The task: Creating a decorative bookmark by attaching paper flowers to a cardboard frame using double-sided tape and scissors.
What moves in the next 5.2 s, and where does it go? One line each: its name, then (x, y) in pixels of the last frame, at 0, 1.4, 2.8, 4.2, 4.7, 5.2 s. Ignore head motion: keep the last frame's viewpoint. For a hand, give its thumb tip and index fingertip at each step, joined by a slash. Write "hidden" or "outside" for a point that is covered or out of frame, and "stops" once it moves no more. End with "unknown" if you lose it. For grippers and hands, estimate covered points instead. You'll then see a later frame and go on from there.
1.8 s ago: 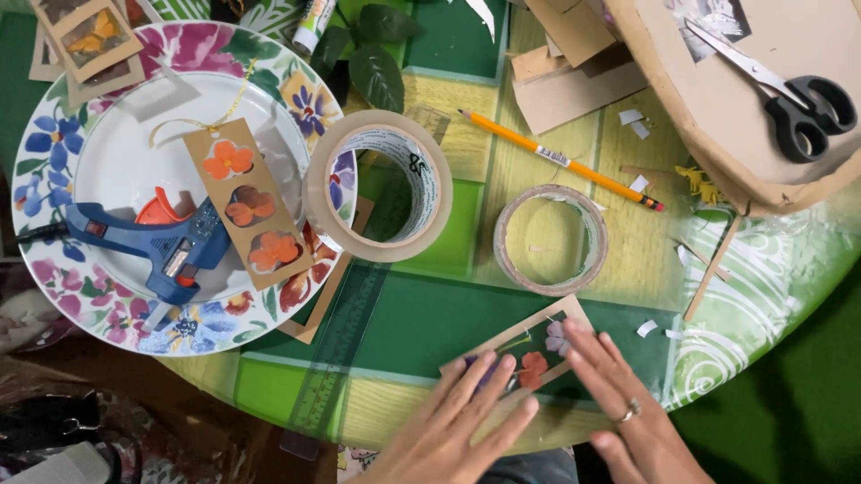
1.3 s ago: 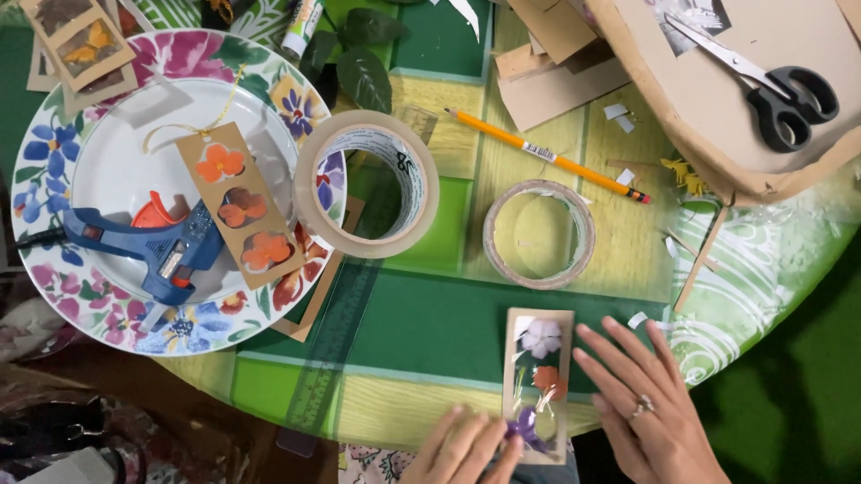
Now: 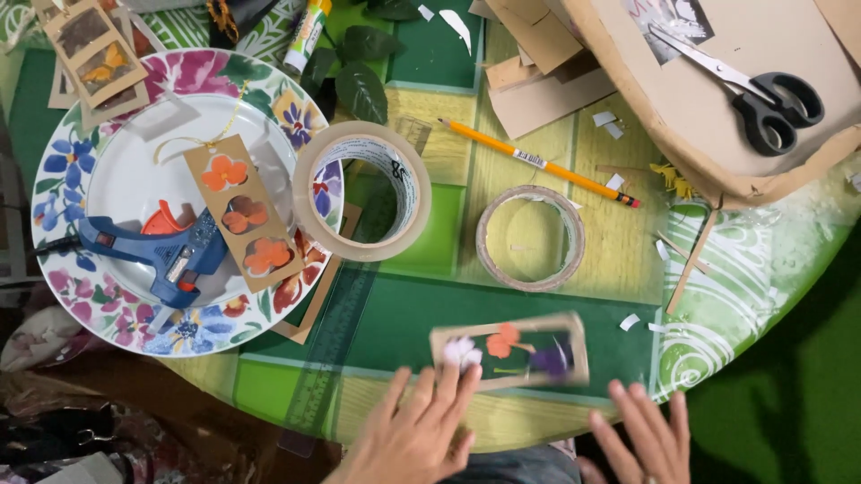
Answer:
cardboard bookmark frame with pink, orange and purple flowers: (510, 354) (540, 369) (523, 435) (515, 438) (500, 426) (475, 392)
left hand: (476, 432)/(476, 364) (504, 368)/(527, 320) (555, 383)/(553, 381) (473, 477)/(474, 467) (470, 456)/(480, 449) (553, 365)/(526, 279)
right hand: (575, 461)/(590, 417) (580, 422)/(545, 401) (557, 440)/(553, 439) (596, 465)/(597, 448) (569, 436)/(582, 418) (649, 277)/(629, 263)

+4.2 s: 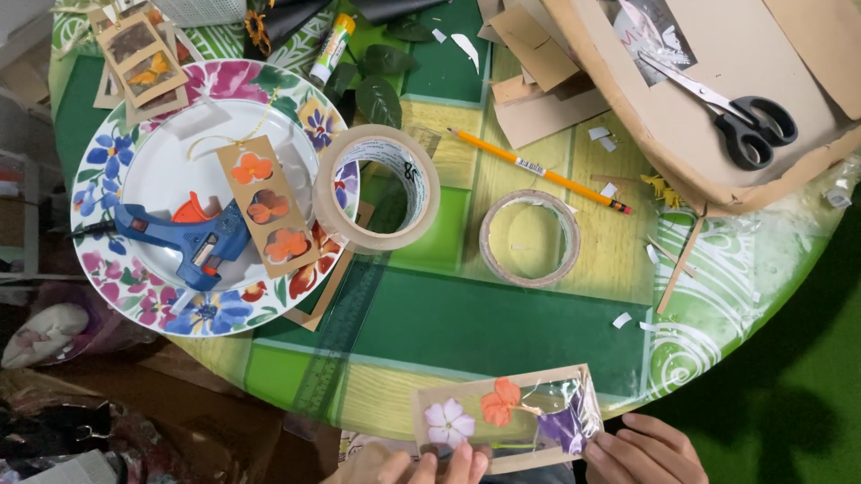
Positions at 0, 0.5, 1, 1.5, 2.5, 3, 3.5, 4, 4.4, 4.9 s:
cardboard bookmark frame with pink, orange and purple flowers: (507, 419) (493, 399) (469, 363) stops
thin white double-sided tape roll: (530, 238) (530, 238) (530, 238) (541, 240) (531, 261) (527, 263) stops
black-handled scissors: (728, 110) (728, 110) (728, 110) (728, 110) (728, 110) (718, 115) (716, 114) (787, 152) (667, 240) (634, 242)
left hand: (468, 467)/(468, 452) (465, 441)/(474, 431) (544, 353)/(520, 273) (517, 269)/(517, 283) (541, 292)/(546, 218) (537, 293)/(544, 235) (538, 289)/(551, 223) (536, 289)/(553, 233) stops
right hand: (585, 459)/(586, 442) (559, 423)/(571, 405) (633, 275)/(614, 261) (601, 284)/(591, 208) (677, 223)/(664, 216) (747, 166)/(745, 135) (742, 157)/(751, 129) (784, 220)/(783, 173) (714, 293)/(664, 221) (692, 289)/(639, 224)

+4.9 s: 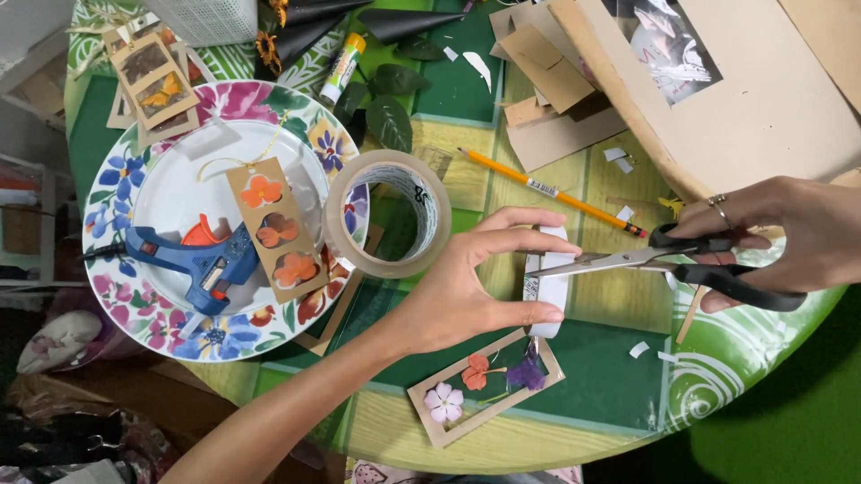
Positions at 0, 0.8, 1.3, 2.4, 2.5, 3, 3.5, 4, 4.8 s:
thin white double-sided tape roll: (546, 281) (549, 283) (545, 257) (568, 250) stops
black-handled scissors: (655, 259) (652, 256) (767, 142) (775, 108) stops
small white tape strip with backing: hidden hidden hidden hidden hidden hidden hidden (579, 382) (544, 408)
left hand: (559, 316)/(574, 255) (565, 319)/(585, 238) (575, 311)/(542, 142) (531, 296)/(602, 244) (525, 288)/(598, 243) (513, 286)/(522, 221) (503, 425)/(499, 369) (524, 424)/(514, 377) (525, 386)/(506, 389)
right hand: (715, 309)/(659, 240) (712, 301)/(661, 237) (777, 205)/(752, 132) (604, 242)/(608, 247) (599, 246)/(604, 248) (571, 340)/(571, 335) (571, 418)/(559, 374) (590, 406)/(587, 394) (562, 418)/(551, 378)

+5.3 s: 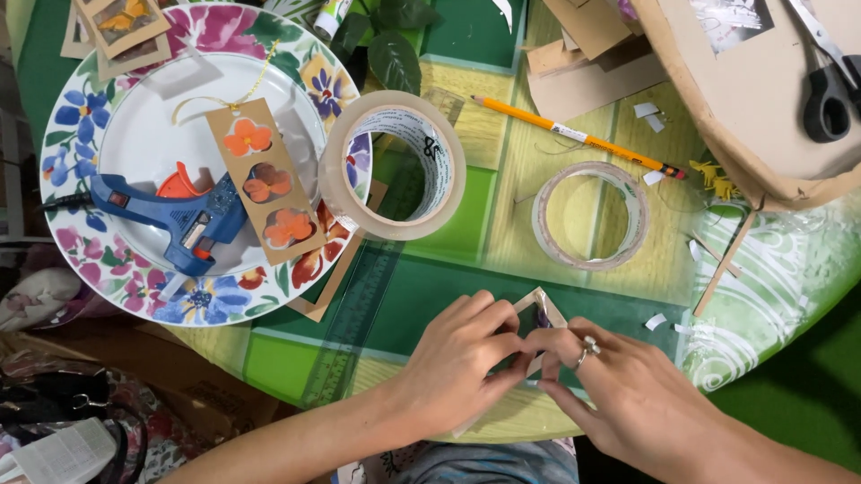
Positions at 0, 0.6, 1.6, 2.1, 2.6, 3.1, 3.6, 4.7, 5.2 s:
small white tape strip with backing: (534, 383) (534, 376) hidden hidden hidden hidden (526, 369) (529, 365) hidden
left hand: (532, 356)/(521, 360) (515, 372)/(506, 369) (513, 363)/(500, 368) stops
right hand: (544, 382)/(530, 345) (543, 381)/(528, 335) (533, 368)/(528, 342) (539, 357)/(534, 352) (542, 357)/(540, 356) (574, 385)/(577, 358) (561, 377)/(582, 388) (545, 383)/(553, 372) (529, 372)/(534, 361)

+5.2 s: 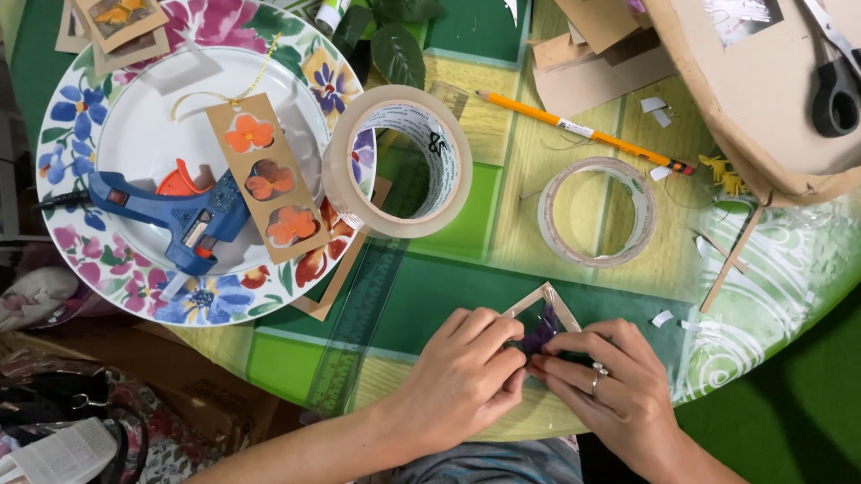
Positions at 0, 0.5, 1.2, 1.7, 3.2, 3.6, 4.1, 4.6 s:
right hand: (535, 370)/(541, 359) (535, 375)/(539, 363) (544, 386)/(548, 373) (544, 371)/(554, 368) (543, 376)/(546, 363) (539, 372)/(544, 363) (543, 369)/(556, 358) (538, 378)/(543, 361)

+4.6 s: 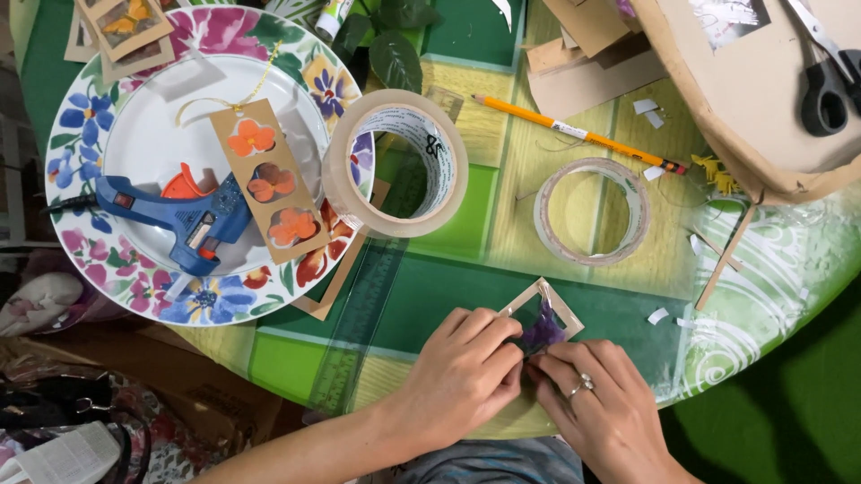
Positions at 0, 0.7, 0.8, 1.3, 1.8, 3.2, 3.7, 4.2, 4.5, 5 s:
cardboard bookmark frame with pink, orange and purple flowers: (513, 350) (512, 348) (512, 348) (515, 348) (513, 354) (519, 371) stops
small white tape strip with backing: hidden (642, 307) (650, 300) (663, 296) (680, 219) stops
left hand: (515, 359)/(506, 366) (516, 359)/(509, 363) (524, 367)/(512, 362) (515, 381)/(526, 367) (527, 436)/(525, 341) (514, 416)/(505, 364) (512, 413)/(506, 360) (510, 410)/(501, 379) (506, 411)/(500, 370) (511, 410)/(521, 339)
right hand: (535, 373)/(539, 357) (667, 329)/(651, 310) (675, 324)/(657, 308) (664, 304)/(672, 314) (609, 385)/(561, 333) (578, 435)/(570, 368) (509, 429)/(508, 349) (532, 408)/(520, 345) (534, 406)/(519, 349) (535, 408)/(531, 345)

